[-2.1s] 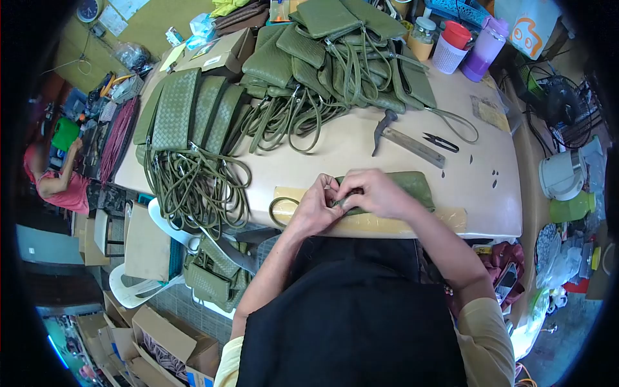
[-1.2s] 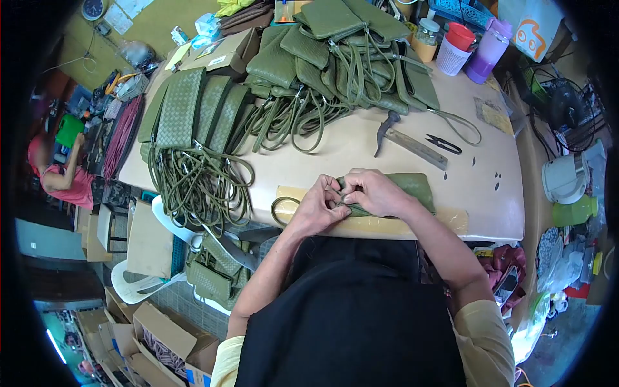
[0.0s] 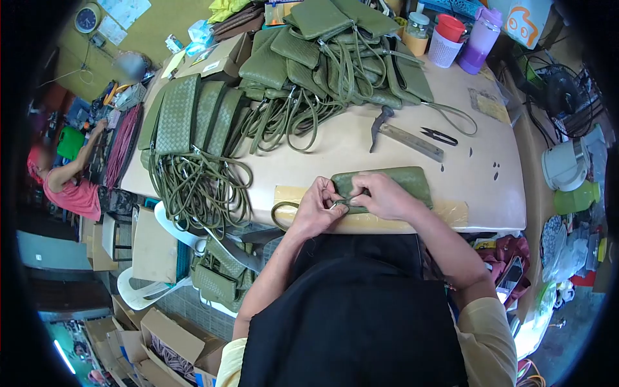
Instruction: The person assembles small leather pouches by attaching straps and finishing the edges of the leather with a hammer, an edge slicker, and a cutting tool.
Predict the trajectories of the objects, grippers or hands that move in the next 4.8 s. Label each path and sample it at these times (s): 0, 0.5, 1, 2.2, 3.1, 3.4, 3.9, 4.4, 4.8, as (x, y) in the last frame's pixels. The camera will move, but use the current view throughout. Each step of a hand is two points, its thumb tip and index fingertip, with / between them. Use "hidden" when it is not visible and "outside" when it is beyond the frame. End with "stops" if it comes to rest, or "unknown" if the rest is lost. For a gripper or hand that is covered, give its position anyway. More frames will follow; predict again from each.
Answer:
small dark gray polishing wad: hidden hidden hidden hidden hidden (389, 201) (415, 187) (407, 210) (404, 203)
left hand: (343, 208)/(332, 191) (347, 209)/(340, 195) (348, 202)/(345, 202) (348, 207)/(340, 191) (356, 203)/(349, 202) (350, 203)/(349, 194) (369, 237)/(375, 210) (369, 236)/(372, 200) (368, 238)/(377, 211)
right hand: (354, 201)/(360, 194) (374, 195)/(379, 190) (383, 195)/(387, 190) (362, 191)/(369, 185) (383, 206)/(389, 197) (382, 210)/(388, 203) (408, 195)/(415, 189) (400, 218)/(403, 211) (397, 207)/(401, 200)

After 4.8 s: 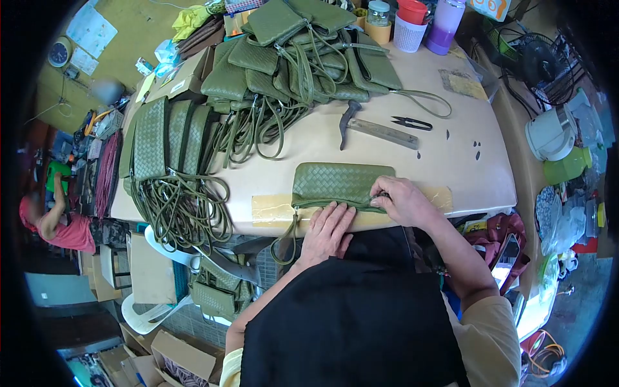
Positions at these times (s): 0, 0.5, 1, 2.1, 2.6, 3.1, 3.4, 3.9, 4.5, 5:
small dark gray polishing wad: (381, 196) (365, 201) (385, 180) (365, 199) (378, 197) (389, 195) (391, 192) (390, 207) (426, 190) (410, 189)
left hand: (349, 236)/(354, 208) (348, 234)/(352, 205) (346, 234)/(348, 204) (347, 234)/(352, 203) (349, 236)/(366, 204) (354, 236)/(367, 205) (365, 238)/(376, 205) (365, 237)/(377, 205) (361, 239)/(368, 206) (357, 237)/(363, 204)
right hand: (374, 202)/(377, 194) (360, 207)/(364, 198) (380, 191)/(382, 182) (363, 210)/(365, 198) (386, 205)/(388, 191) (383, 205)/(388, 193) (386, 200)/(390, 189) (388, 215)/(392, 205) (416, 198)/(420, 188) (403, 193)/(409, 182)

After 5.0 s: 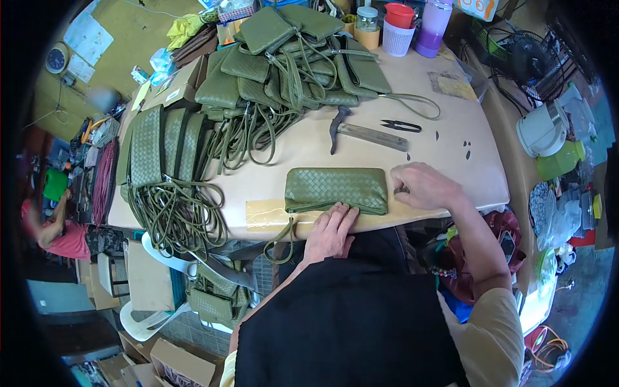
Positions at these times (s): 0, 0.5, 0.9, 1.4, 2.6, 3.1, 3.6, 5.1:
olive green woven leather pouch with wrist strap: (337, 190) (336, 189) (336, 189) (336, 191) (335, 187) (335, 192) (336, 192) (339, 174)
small dark gray polishing wad: (400, 190) hidden hidden hidden hidden hidden (345, 212) (361, 207)
left hand: (350, 239)/(354, 206) (341, 236)/(340, 204) (341, 236)/(339, 206) (333, 237)/(324, 204) (301, 205)/(296, 204) (304, 207)/(299, 204) (301, 208)/(297, 204) (307, 204)/(306, 194)
right hand: (393, 194)/(399, 183) (374, 211)/(378, 200) (355, 210)/(361, 200) (353, 203)/(357, 193) (299, 202)/(304, 196) (312, 190)/(316, 181) (346, 217)/(348, 206) (361, 213)/(364, 202)

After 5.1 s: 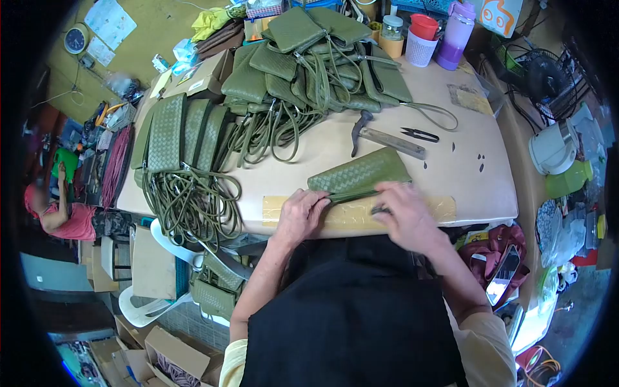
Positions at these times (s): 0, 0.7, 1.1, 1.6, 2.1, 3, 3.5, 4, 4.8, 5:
olive green woven leather pouch with wrist strap: (360, 176) (352, 192) (353, 192) (352, 196) (354, 196) (339, 201) (337, 196) (339, 191) stops
small dark gray polishing wad: (379, 209) hidden hidden hidden (312, 199) (366, 206) (370, 203) (383, 195) (382, 185) (378, 192)
left hand: (325, 203)/(325, 194) (323, 207)/(320, 203) (323, 208)/(320, 205) (321, 216)/(320, 206) (319, 209)/(304, 194) (307, 209)/(309, 201) (342, 224)/(348, 206) (352, 236)/(356, 221) (362, 230)/(365, 204) (363, 231)/(364, 205)
right hand: (378, 216)/(383, 204) (355, 198)/(355, 190) (322, 198)/(324, 189) (346, 187)/(350, 179) (316, 204)/(317, 195) (366, 225)/(373, 197) (371, 223)/(374, 195) (378, 209)/(384, 190) (380, 197)/(381, 181) (379, 202)/(377, 192)

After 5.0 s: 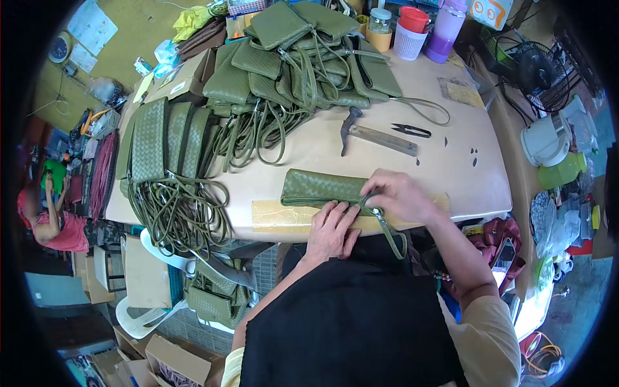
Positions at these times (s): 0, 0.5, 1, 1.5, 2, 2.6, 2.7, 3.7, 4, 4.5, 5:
olive green woven leather pouch with wrist strap: (331, 191) (332, 192) (331, 193) (331, 193) (332, 193) (332, 198) (334, 199) (338, 215) (325, 149) (345, 204) (336, 199)
small dark gray polishing wad: (371, 194) (377, 187) (344, 200) (328, 175) (349, 138) (371, 100) (381, 113) (375, 120) stops
left hand: (356, 232)/(357, 206) (354, 234)/(348, 206) (346, 239)/(343, 212) (341, 240)/(338, 210) (341, 238)/(339, 208) (329, 237)/(328, 215) (294, 222)/(289, 201) (302, 224)/(265, 193) (335, 202)/(282, 147) (316, 236)/(321, 204) (293, 206)/(289, 195)
right hand: (372, 203)/(369, 192) (374, 198)/(372, 191) (348, 201)/(346, 195) (326, 186)/(325, 180) (326, 167)/(325, 160) (373, 104)/(370, 101) (387, 110)/(384, 107) (387, 216)/(385, 194) (327, 196)/(323, 182) (337, 233)/(338, 221) (356, 196)/(361, 186)

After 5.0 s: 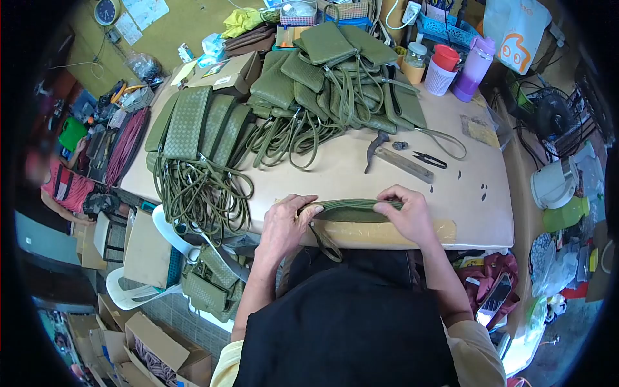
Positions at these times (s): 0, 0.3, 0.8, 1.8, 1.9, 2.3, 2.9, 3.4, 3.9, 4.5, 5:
olive green woven leather pouch with wrist strap: (354, 210) (357, 223) (341, 214) (347, 223) (352, 222) (350, 216) (355, 226) (353, 225) (354, 223) (362, 221) (336, 198)
left hand: (317, 207)/(314, 198) (316, 209)/(318, 205) (327, 216)/(330, 203) (329, 213)/(331, 201) (317, 209)/(318, 197) (309, 212)/(301, 197) (298, 208)/(304, 194) (300, 204)/(301, 192) (303, 209)/(301, 195) (311, 215)/(306, 196) (319, 220)/(314, 205)
right hand: (374, 208)/(379, 201) (378, 211)/(381, 209) (357, 227)/(362, 211) (363, 219)/(374, 214) (373, 218)/(389, 206) (392, 208)/(397, 201) (393, 211)/(395, 204) (405, 201)/(393, 211) (414, 197)/(397, 210) (416, 194)/(400, 205) (375, 212)/(375, 211)

